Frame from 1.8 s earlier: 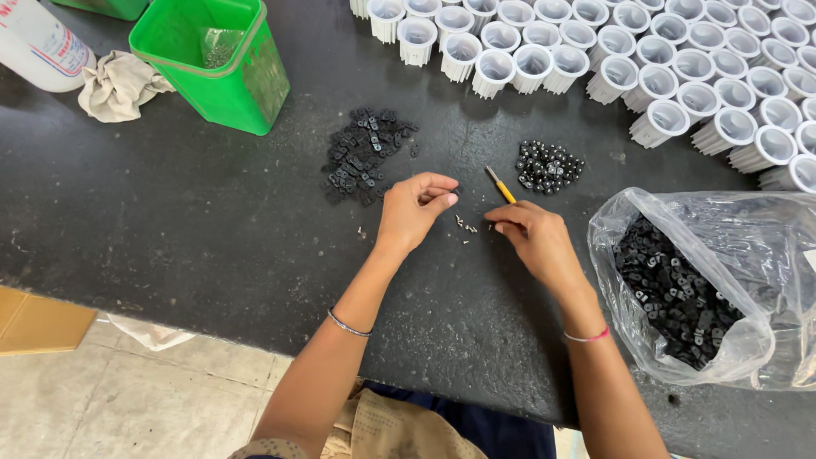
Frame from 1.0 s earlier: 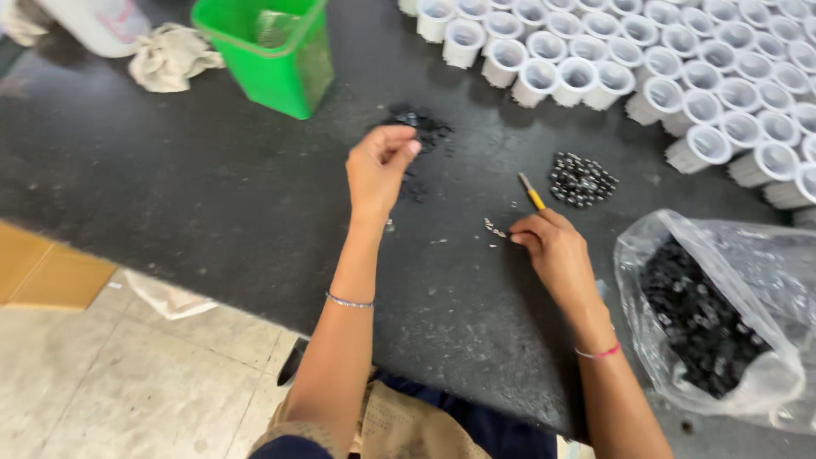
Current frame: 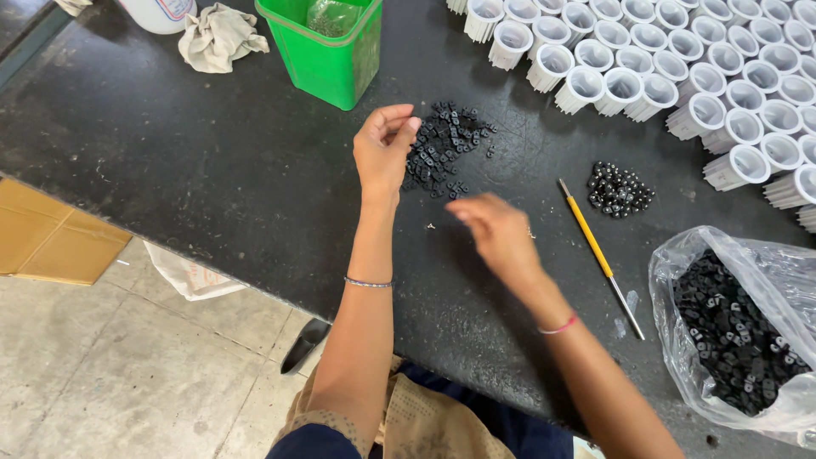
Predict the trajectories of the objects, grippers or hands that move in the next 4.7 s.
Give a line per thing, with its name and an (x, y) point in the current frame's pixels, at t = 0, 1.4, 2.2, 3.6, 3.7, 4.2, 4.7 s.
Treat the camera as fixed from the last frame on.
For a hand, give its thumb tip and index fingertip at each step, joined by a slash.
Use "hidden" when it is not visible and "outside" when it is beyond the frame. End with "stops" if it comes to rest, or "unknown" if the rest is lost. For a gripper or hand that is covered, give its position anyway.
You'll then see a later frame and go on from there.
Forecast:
left hand: (417, 122)/(411, 109) (512, 211)/(513, 204) (529, 224)/(528, 217) (519, 209)/(519, 202) (520, 212)/(520, 204) (521, 217)/(522, 212) (521, 223)/(520, 218)
right hand: (462, 216)/(453, 208) (540, 216)/(549, 214) (542, 219)/(547, 215) (539, 213)/(545, 207) (538, 213)/(544, 207) (538, 217)/(544, 207) (537, 220)/(538, 213)

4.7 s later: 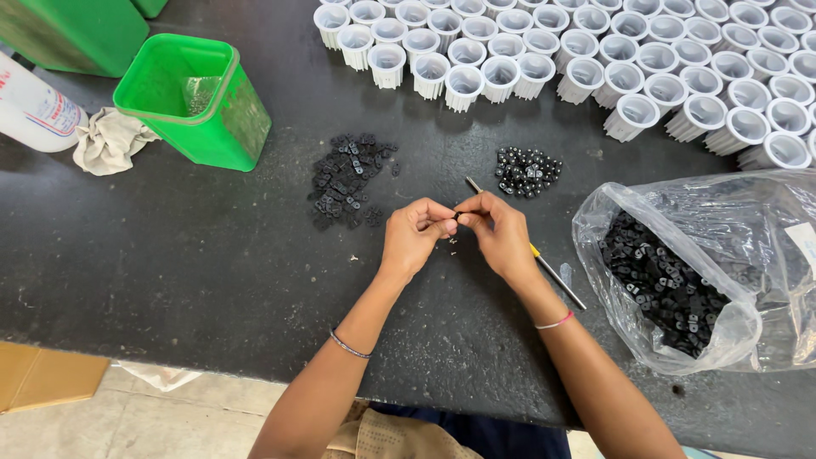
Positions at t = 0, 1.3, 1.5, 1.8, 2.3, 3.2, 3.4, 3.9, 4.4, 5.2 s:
small black plastic piece: hidden hidden hidden hidden (416, 190) (433, 202) (435, 203) (454, 212) (465, 217) (429, 196)
left hand: (452, 222)/(450, 218) (351, 190)/(345, 183) (360, 198)/(357, 188) (366, 197)/(363, 189) (413, 196)/(410, 186) (428, 210)/(426, 198) (431, 211)/(429, 201) (451, 220)/(447, 213) (458, 224)/(458, 217) (426, 198)/(424, 195)
right hand: (464, 216)/(463, 208) (522, 171)/(518, 161) (497, 185)/(493, 175) (468, 232)/(462, 220) (453, 240)/(450, 229) (448, 240)/(448, 233) (447, 235)/(449, 228) (460, 218)/(466, 208) (469, 218)/(468, 208) (452, 242)/(444, 232)

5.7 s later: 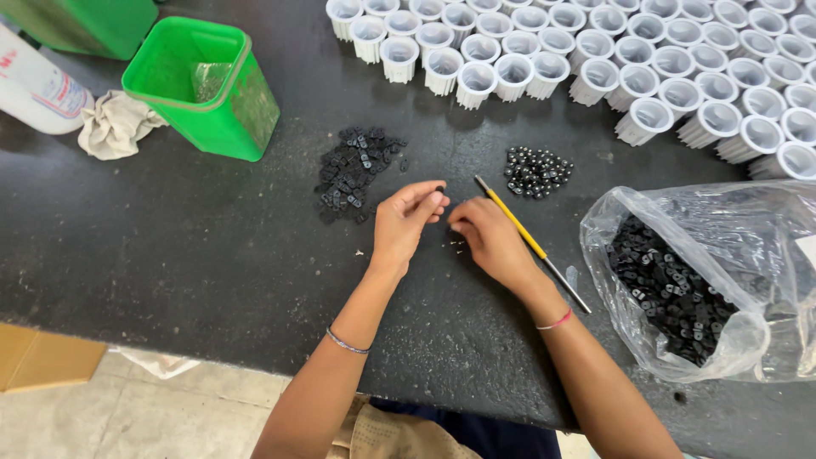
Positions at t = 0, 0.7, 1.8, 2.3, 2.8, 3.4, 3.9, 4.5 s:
small black plastic piece: (440, 190) (463, 206) (473, 208) hidden hidden hidden hidden hidden
left hand: (438, 196)/(442, 184) (457, 211)/(456, 207) (469, 217)/(465, 202) (396, 182)/(391, 163) (404, 131)/(399, 118) (202, 29)/(194, 13) (221, 84)/(222, 74) (235, 76)/(221, 78)
right hand: (457, 228)/(454, 219) (473, 208)/(474, 202) (481, 207)/(479, 199) (544, 173)/(540, 165) (499, 187)/(492, 179) (509, 184)/(500, 175) (512, 188)/(502, 179) (516, 191)/(505, 179)

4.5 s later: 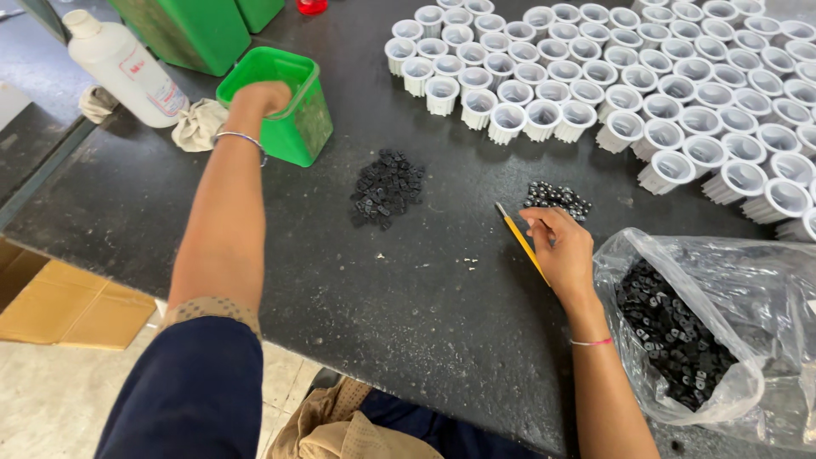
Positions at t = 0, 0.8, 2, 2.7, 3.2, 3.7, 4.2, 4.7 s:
left hand: (301, 97)/(289, 98) (415, 127)/(401, 152) (480, 214)/(482, 228) (504, 267)/(475, 202) (513, 240)/(510, 232) (485, 216)/(492, 213) (393, 167)/(394, 160) (421, 197)/(414, 195)
right hand: (535, 225)/(526, 212) (524, 224)/(517, 214) (530, 222)/(525, 213) (538, 230)/(545, 226) (540, 231)/(548, 226) (534, 231)/(542, 225) (477, 242)/(481, 213) (471, 256)/(469, 231)

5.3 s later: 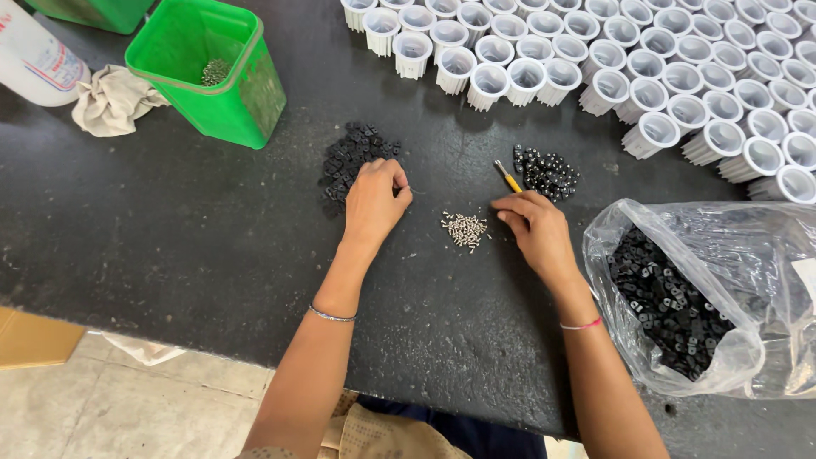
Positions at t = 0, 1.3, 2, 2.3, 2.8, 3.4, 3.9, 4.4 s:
small black plastic piece: hidden (474, 202) (480, 207) (484, 209) (484, 210) (450, 185) (464, 193) (479, 205)
left hand: (405, 190)/(398, 186) (466, 206)/(470, 193) (477, 214)/(472, 210) (480, 216)/(476, 213) (480, 218)/(477, 211) (445, 184)/(440, 182) (462, 202)/(463, 191) (474, 215)/(471, 207)
right hand: (500, 214)/(498, 203) (487, 209)/(495, 202) (487, 211)/(495, 206) (490, 213)/(487, 199) (490, 213)/(488, 203) (476, 221)/(471, 209) (485, 207)/(490, 201) (486, 206)/(494, 199)

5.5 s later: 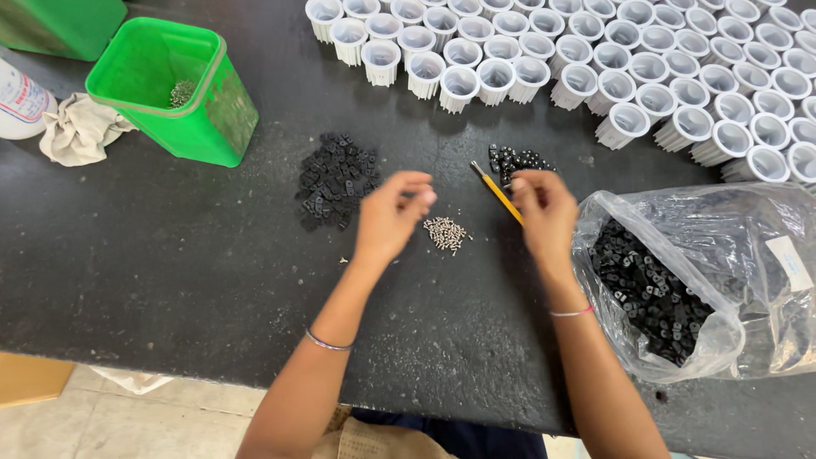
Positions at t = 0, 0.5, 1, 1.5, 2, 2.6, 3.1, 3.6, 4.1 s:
small black plastic piece: hidden hidden hidden (455, 207) (458, 212) (461, 201) (427, 190) (453, 204) (460, 207)
left hand: (431, 197)/(427, 183) (383, 203)/(381, 191) (410, 198)/(403, 192) (446, 215)/(446, 203) (454, 218)/(452, 213) (452, 211)/(452, 200) (422, 192)/(416, 192) (446, 210)/(447, 202) (456, 214)/(454, 209)
right hand: (517, 182)/(517, 177) (499, 195)/(500, 185) (473, 245)/(474, 230) (470, 214)/(473, 206) (467, 214)/(473, 207) (476, 208)/(473, 199) (460, 229)/(460, 220) (468, 208)/(469, 201) (467, 207)/(472, 201)

